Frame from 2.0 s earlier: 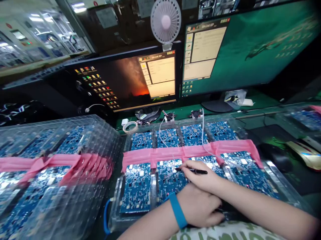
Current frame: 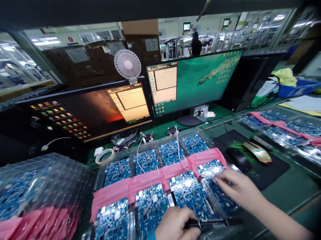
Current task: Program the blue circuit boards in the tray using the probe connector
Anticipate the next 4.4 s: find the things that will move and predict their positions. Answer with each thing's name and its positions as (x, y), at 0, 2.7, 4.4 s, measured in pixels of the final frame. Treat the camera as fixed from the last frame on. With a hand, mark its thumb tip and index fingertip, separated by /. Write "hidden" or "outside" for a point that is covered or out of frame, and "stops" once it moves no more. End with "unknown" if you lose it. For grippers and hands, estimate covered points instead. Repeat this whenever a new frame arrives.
black marker pen: (213, 223) hidden (196, 216)
white probe connector cable: (179, 155) (202, 146) (208, 149)
right hand: (215, 185)/(214, 186) (221, 151)/(219, 152) (184, 220)/(173, 218)

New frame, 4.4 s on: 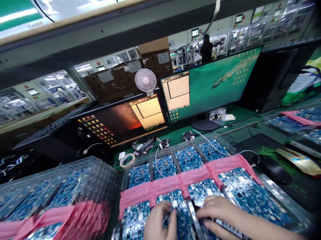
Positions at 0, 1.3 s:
black marker pen: (221, 224) (192, 207)
right hand: (208, 226)/(197, 222) outside

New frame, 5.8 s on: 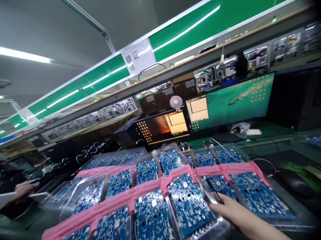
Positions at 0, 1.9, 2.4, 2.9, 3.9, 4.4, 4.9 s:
black marker pen: (216, 197) hidden (267, 152) (269, 135) (203, 144) (203, 146) (202, 147)
clear tray of blue circuit boards with pink foam strip: (134, 195) hidden (196, 166) (196, 170) stops
white probe connector cable: (241, 159) (241, 159) (234, 137) (216, 127) (192, 142) (197, 141) (191, 147)

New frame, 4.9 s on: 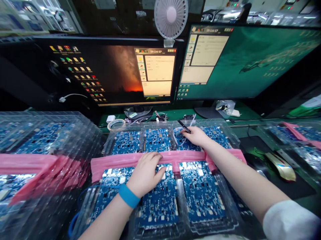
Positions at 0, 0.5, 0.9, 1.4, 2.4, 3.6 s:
black marker pen: (185, 127) (182, 128) (184, 127) (178, 130) (182, 132) (188, 127)

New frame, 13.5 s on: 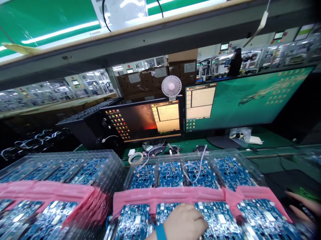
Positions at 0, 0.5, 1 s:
left hand: outside/(205, 227) outside/(210, 212) outside

